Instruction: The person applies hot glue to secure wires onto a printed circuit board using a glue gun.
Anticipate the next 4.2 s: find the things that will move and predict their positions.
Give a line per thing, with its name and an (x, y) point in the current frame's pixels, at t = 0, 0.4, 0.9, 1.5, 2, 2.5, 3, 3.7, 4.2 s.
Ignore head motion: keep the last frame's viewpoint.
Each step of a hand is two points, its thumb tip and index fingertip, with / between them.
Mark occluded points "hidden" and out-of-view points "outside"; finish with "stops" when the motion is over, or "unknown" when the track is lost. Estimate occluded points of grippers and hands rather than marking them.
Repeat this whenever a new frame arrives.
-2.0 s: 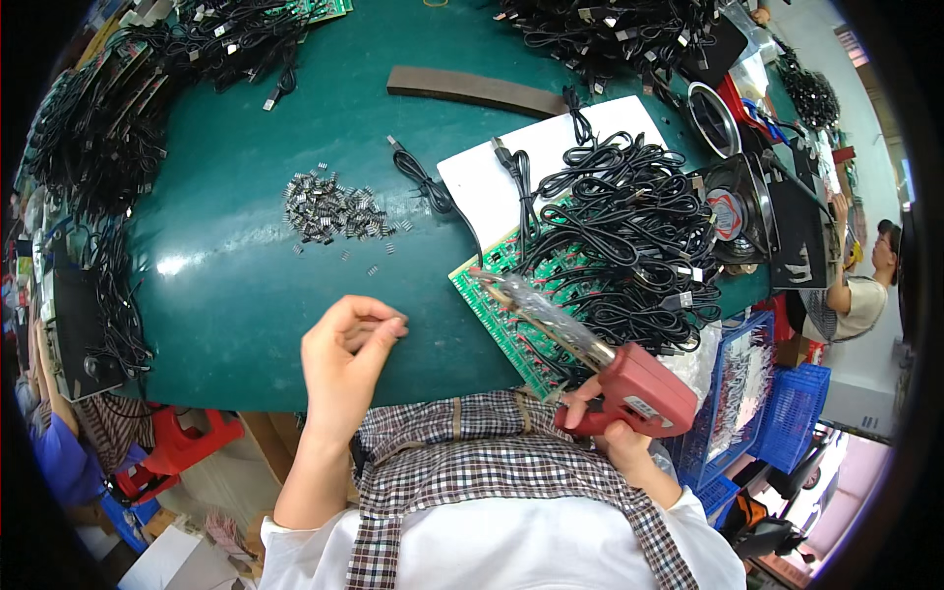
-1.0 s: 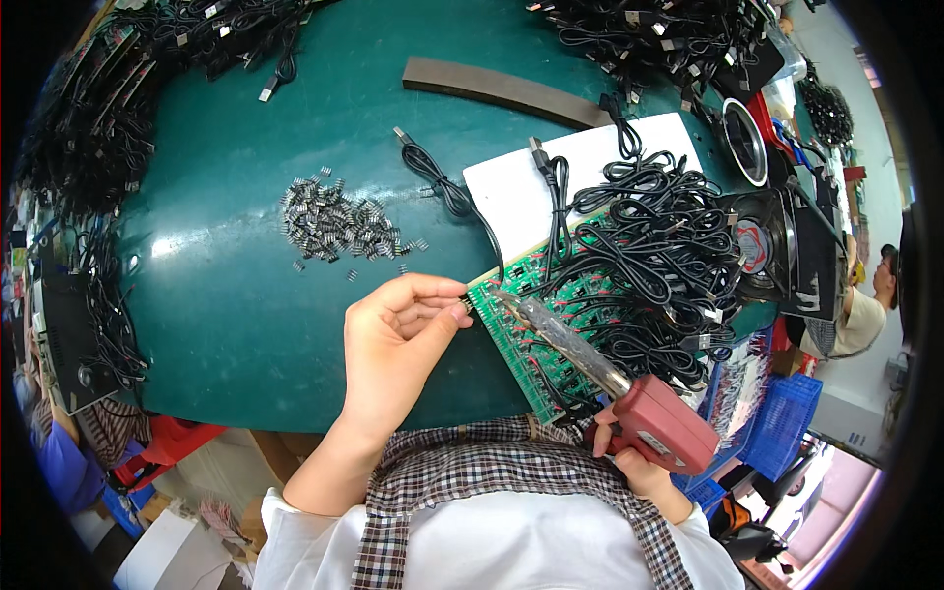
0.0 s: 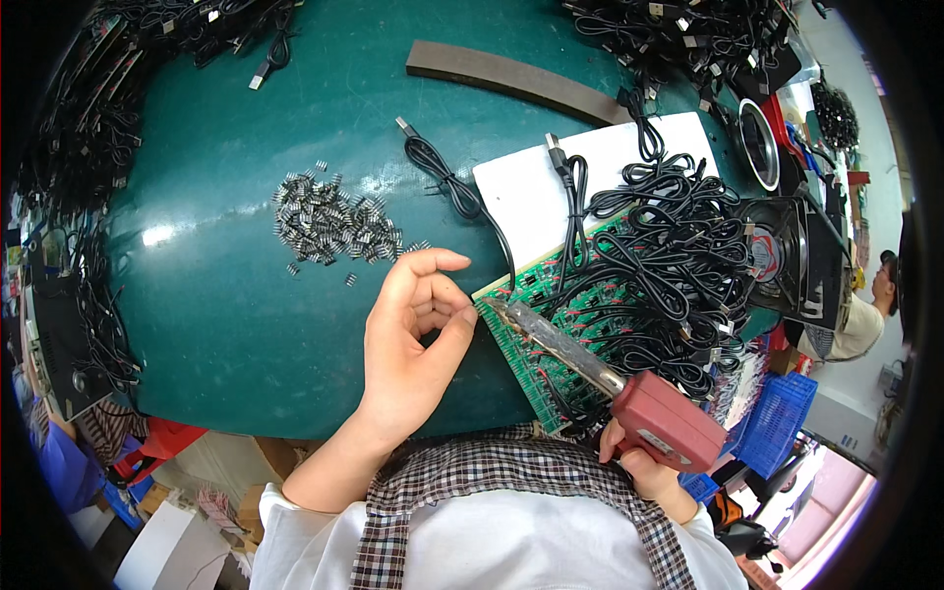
small black pin connector: (350, 279) (350, 279) (350, 279) (350, 279) (350, 279) (369, 288) (388, 297) (484, 329) (484, 323)
left hand: (468, 314)/(459, 262) (467, 313)/(458, 259) (465, 309)/(456, 254) (467, 307)/(455, 252) (465, 307)/(454, 249) (376, 297)/(371, 264) (378, 301)/(370, 288) (475, 330)/(468, 308) (477, 323)/(452, 285)
right hand: (599, 454)/(617, 405) (600, 453)/(623, 393) (590, 451)/(618, 395) (590, 458)/(622, 394) (594, 458)/(615, 404) (614, 468)/(635, 381) (625, 463)/(636, 378) (609, 472)/(634, 384) (598, 455)/(621, 394)

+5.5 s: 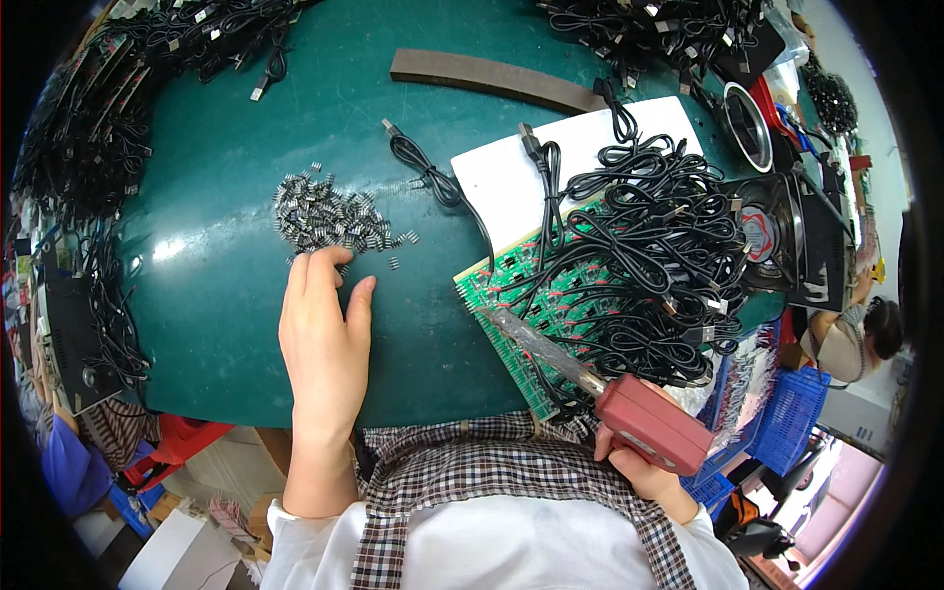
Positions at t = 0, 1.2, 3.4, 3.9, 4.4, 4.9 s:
red soldering gun: (621, 400) (642, 401) (620, 412) (635, 413) (626, 411) (642, 410)
small black pin connector: (344, 270) (458, 321) (477, 322) stops
left hand: (354, 281)/(344, 256) (449, 327)/(448, 318) (466, 325)/(448, 321) (421, 301)/(417, 294) (380, 272)/(373, 258) (376, 277)/(375, 267)
right hand: (596, 454)/(606, 410) (612, 466)/(635, 381) (591, 461)/(618, 398) (599, 457)/(617, 411) (594, 457)/(618, 404) (607, 470)/(629, 401)

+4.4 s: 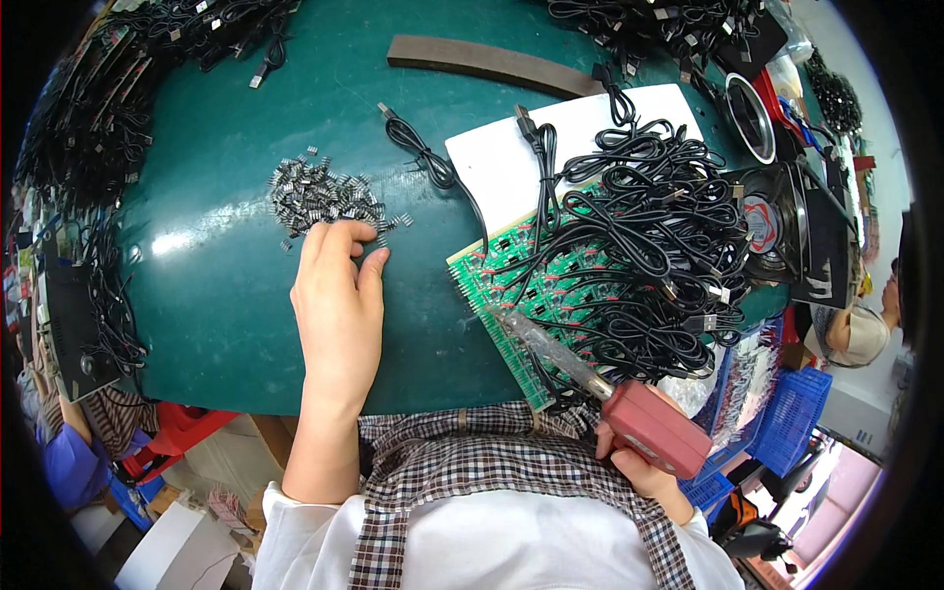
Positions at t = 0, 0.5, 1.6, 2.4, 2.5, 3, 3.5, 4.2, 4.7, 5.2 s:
red soldering gun: (625, 404) (642, 403) (623, 410) (624, 416) (626, 414) (620, 418) (620, 419) (635, 416) (645, 412) (643, 411)
small black pin connector: (383, 243) (377, 261) (482, 323) (482, 325) (482, 324) (481, 324) (481, 324) (484, 320) (484, 320) hidden
small black pin connector: hidden hidden hidden hidden hidden hidden hidden hidden (406, 222) (445, 325)
left hand: (376, 256)/(368, 242) (371, 261)/(370, 250) (475, 322)/(446, 288) (477, 320)/(447, 291) (476, 319)/(448, 291) (473, 321)/(446, 293) (472, 322)/(444, 295) (408, 258)/(400, 234) (403, 237)/(393, 212) (433, 315)/(437, 309)
right hand: (591, 451)/(617, 397) (605, 465)/(628, 394) (588, 457)/(609, 408) (592, 463)/(617, 405) (591, 461)/(618, 406) (592, 461)/(619, 405) (593, 463)/(621, 404) (589, 462)/(622, 403) (615, 466)/(627, 393) (613, 468)/(630, 394)

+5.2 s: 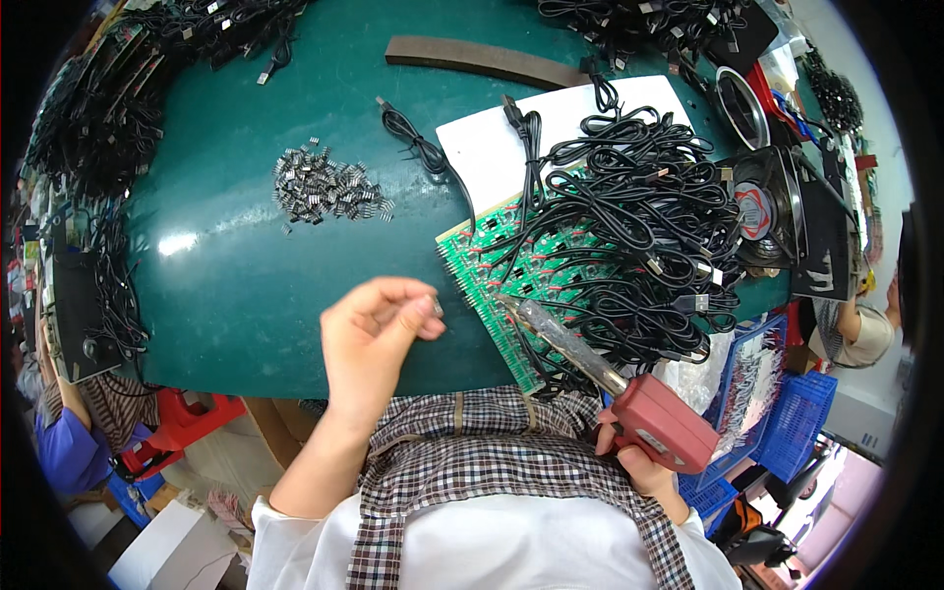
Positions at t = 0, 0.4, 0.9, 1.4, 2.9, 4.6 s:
red soldering gun: (639, 401) (639, 417) (637, 420) (630, 419) (617, 420) hidden
small black pin connector: (437, 307) (476, 334) (480, 317) (479, 315) (479, 316) hidden
left hand: (425, 297)/(429, 292) (466, 336)/(474, 323) (471, 317)/(457, 290) (473, 316)/(455, 282) (472, 318)/(454, 280) (275, 221)/(276, 216)
right hand: (609, 460)/(626, 385) (592, 464)/(629, 398) (591, 470)/(626, 406) (584, 461)/(622, 401) (582, 468)/(614, 410) unknown

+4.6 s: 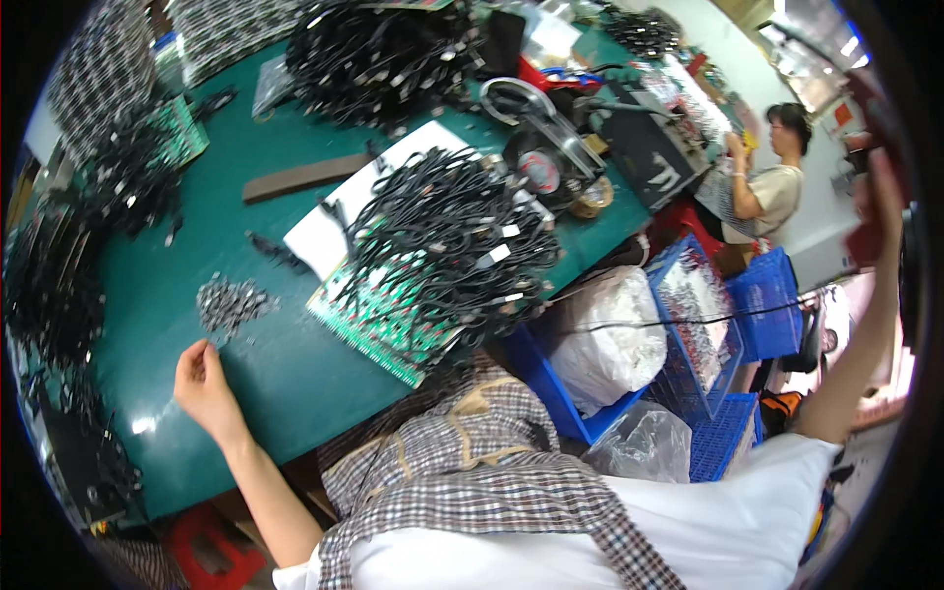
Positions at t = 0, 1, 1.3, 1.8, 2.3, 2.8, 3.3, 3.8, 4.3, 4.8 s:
red soldering gun: (870, 184) (524, 372) (533, 386) (547, 383) (533, 380) (539, 386) (563, 381) (617, 343) (625, 343) (555, 385)
left hand: (207, 347)/(206, 344) (362, 369)/(343, 362) (367, 364)/(345, 355) (367, 364)/(347, 354) (369, 363)/(349, 354) (370, 360)/(350, 350) (364, 366)/(342, 351) (425, 398)/(436, 377) (399, 286)/(382, 255) (239, 343)/(222, 327)
right hand: (870, 149)/(869, 145) (511, 429)/(508, 405) (527, 436)/(530, 374) (530, 444)/(525, 408) (522, 438)/(513, 396) (525, 446)/(521, 399) (528, 442)/(531, 417) (602, 386)/(596, 343) (610, 384)/(606, 342) (536, 433)/(533, 413)

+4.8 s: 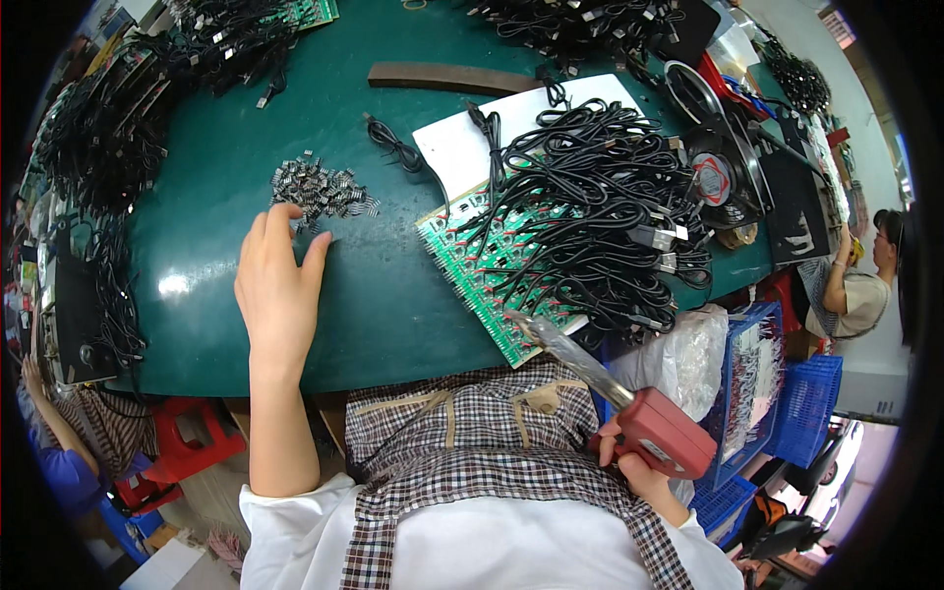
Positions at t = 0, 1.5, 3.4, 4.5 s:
red soldering gun: (645, 413) (640, 416) (634, 413) (626, 417)
left hand: (312, 236)/(298, 212) (464, 340)/(465, 326) unknown
right hand: (604, 457)/(607, 432) (601, 467)/(604, 428) (600, 465)/(615, 406) (596, 464)/(611, 412)

